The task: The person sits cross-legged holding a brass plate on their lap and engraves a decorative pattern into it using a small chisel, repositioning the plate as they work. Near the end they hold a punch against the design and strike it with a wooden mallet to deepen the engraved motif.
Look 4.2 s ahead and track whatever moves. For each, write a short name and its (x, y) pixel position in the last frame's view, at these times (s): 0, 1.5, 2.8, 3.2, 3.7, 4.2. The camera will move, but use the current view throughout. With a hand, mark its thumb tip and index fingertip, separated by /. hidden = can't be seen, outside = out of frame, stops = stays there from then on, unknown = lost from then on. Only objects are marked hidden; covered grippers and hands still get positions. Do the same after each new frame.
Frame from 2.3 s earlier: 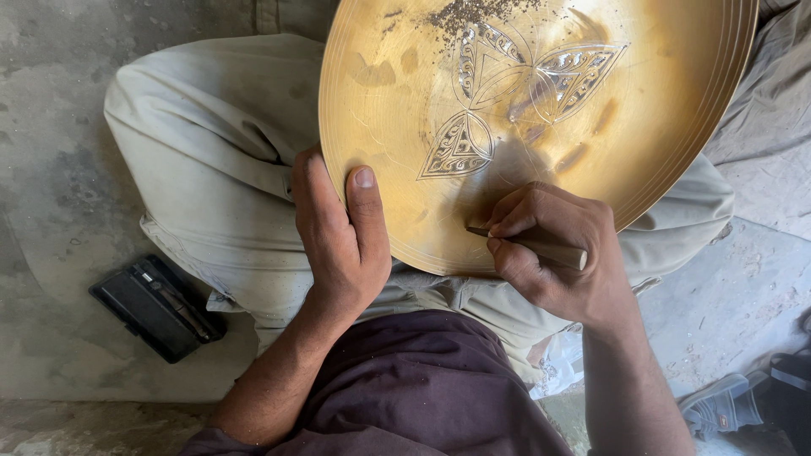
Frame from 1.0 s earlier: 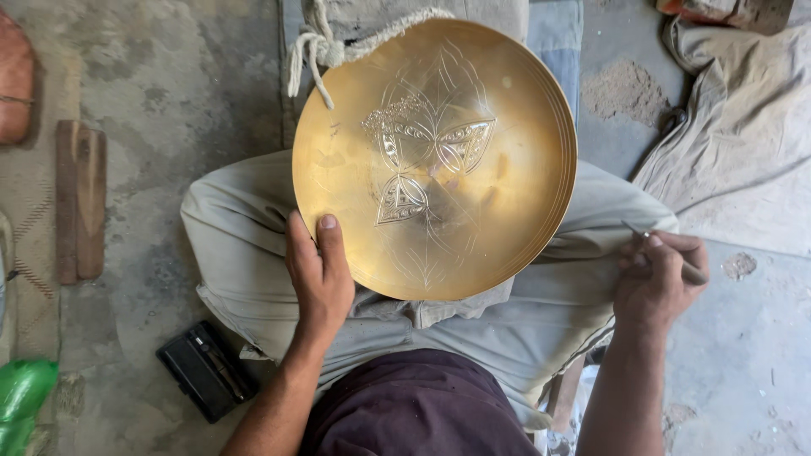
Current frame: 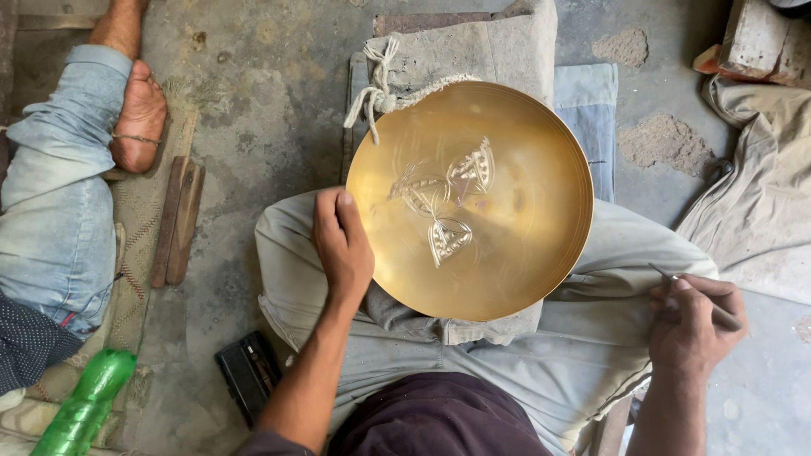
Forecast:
small engraving chisel: (696, 298) (676, 332) (541, 317) (540, 327) (531, 335) (530, 336)
left hand: (347, 190)/(353, 195) (374, 254)/(365, 236) stops
right hand: (684, 283)/(684, 288) (653, 309)/(648, 306) (530, 301)/(540, 310) (527, 307)/(538, 317) (519, 316)/(529, 322) (520, 317)/(526, 321)

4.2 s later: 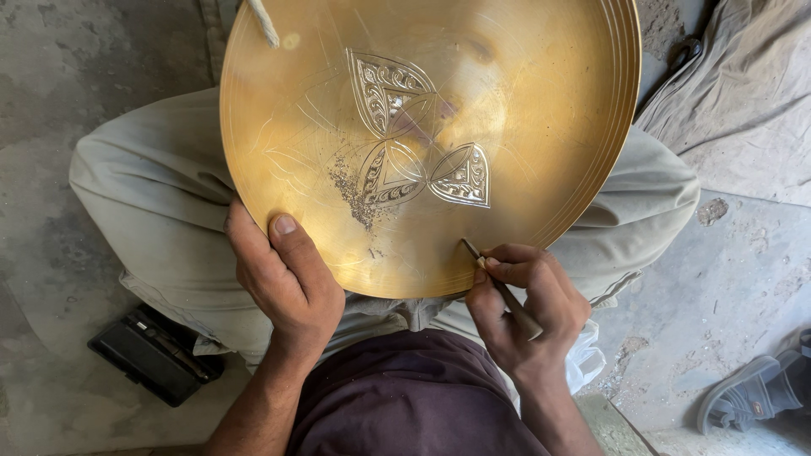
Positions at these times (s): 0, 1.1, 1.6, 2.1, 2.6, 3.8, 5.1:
round engraved brass plate: (431, 114) (434, 114) (439, 116) (441, 117) (445, 117) (448, 105) (445, 101)
small engraving chisel: (502, 289) (495, 295) (491, 303) (484, 307) (481, 312) (488, 248) (429, 214)
left hand: (284, 217)/(266, 186) (286, 217)/(263, 183) (288, 215)/(265, 183) (288, 216)/(265, 184) (288, 215)/(264, 183) (296, 211)/(271, 169) (292, 210)/(273, 171)
right hand: (488, 265)/(497, 271) (486, 275)/(491, 280) (481, 287)/(484, 284) (472, 288)/(477, 289) (469, 294)/(470, 290) (463, 246)/(469, 229) (401, 220)/(400, 203)

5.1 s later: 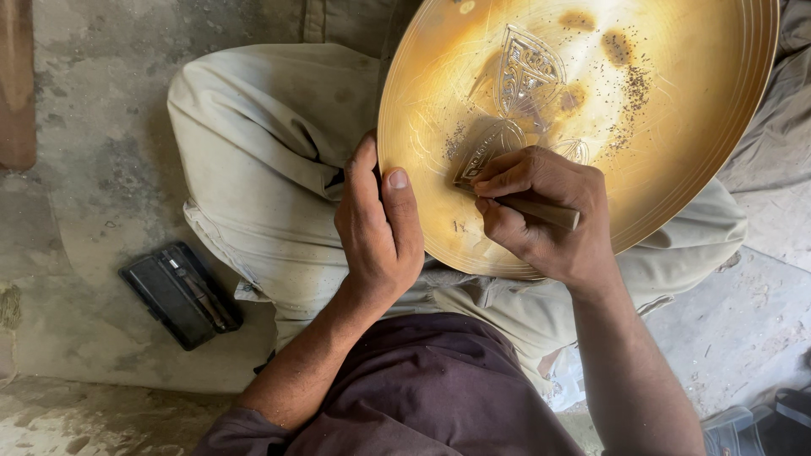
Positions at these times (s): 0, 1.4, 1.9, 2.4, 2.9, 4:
small engraving chisel: (517, 204) (521, 232) (523, 243) (525, 248) (535, 256) (766, 241)
right hand: (487, 205)/(491, 189) (494, 234)/(501, 225) (488, 238)/(500, 229) (488, 257)/(499, 243) (501, 277)/(510, 260) (776, 256)/(765, 262)

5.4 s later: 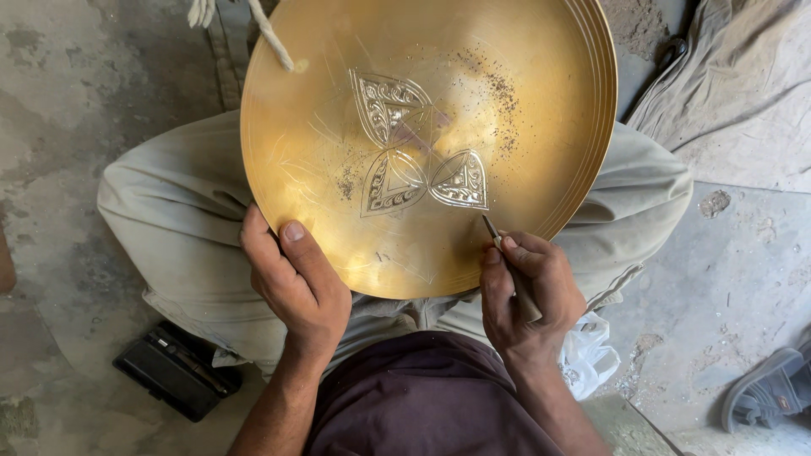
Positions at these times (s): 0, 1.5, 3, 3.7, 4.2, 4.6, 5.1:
round engraved brass plate: (428, 127) (427, 131) (433, 127) (437, 123) (437, 119) (431, 111) (431, 104)
small engraving chisel: (512, 267) (495, 287) (481, 302) (481, 307) (480, 308) (527, 236) (437, 207)
left hand: (294, 227)/(275, 198) (292, 224)/(246, 190) (294, 223)/(249, 189) (295, 219)/(252, 185) (298, 216)/(257, 182) (301, 213)/(260, 175) (303, 207)/(262, 167)
right hand: (494, 247)/(509, 250) (480, 265)/(487, 267) (468, 287)/(476, 279) (463, 289)/(468, 287) (465, 300)/(467, 296) (504, 239)/(504, 222) (418, 218)/(413, 202)

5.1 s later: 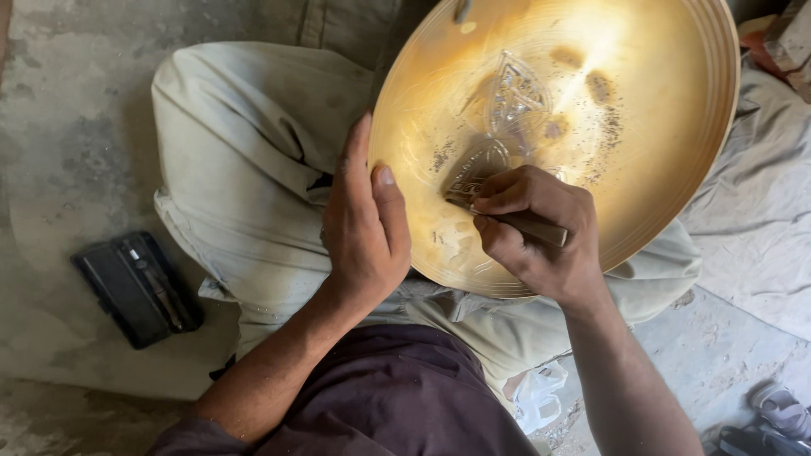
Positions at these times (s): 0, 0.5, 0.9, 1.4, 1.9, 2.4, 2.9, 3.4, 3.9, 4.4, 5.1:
small engraving chisel: (508, 218) (506, 219) (509, 231) (508, 241) (510, 246) (510, 251) (509, 256) (517, 261) (518, 265) (527, 272) (564, 222)
right hand: (484, 221)/(487, 206) (482, 220)/(486, 211) (486, 226)/(486, 219) (483, 241)/(489, 235) (485, 250)/(493, 241) (483, 251)/(488, 244) (481, 265)/(484, 251) (500, 262)/(501, 261) (501, 267)/(503, 268) (508, 278)/(511, 280) (539, 223)/(551, 214)

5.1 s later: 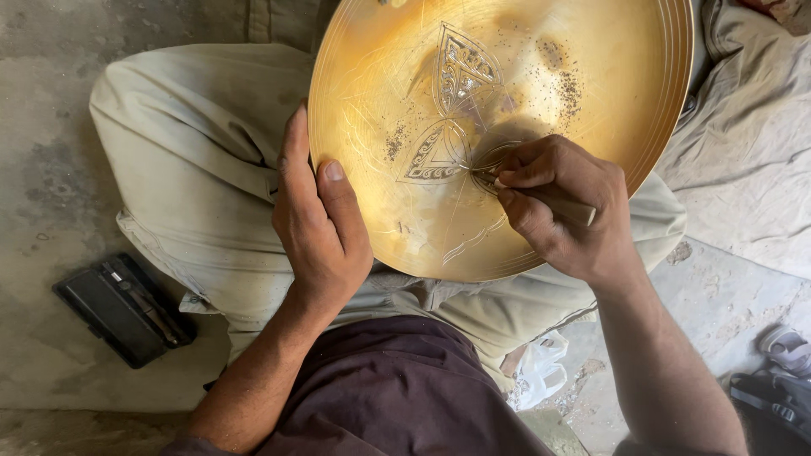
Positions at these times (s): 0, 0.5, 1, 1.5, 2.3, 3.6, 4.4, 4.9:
round engraved brass plate: (499, 101) (500, 101) (503, 99) (505, 100) (500, 106) (491, 120) stops
small engraving chisel: (532, 193) (530, 199) (528, 210) (532, 217) (536, 220) (492, 237) (475, 251) (463, 262)
right hand: (507, 196)/(518, 186) (506, 198)/(514, 194) (509, 213)/(513, 209) (499, 228)/(516, 233) (532, 235)/(506, 223) (474, 219)/(482, 220) (458, 231)/(466, 230) (444, 242)/(455, 238)

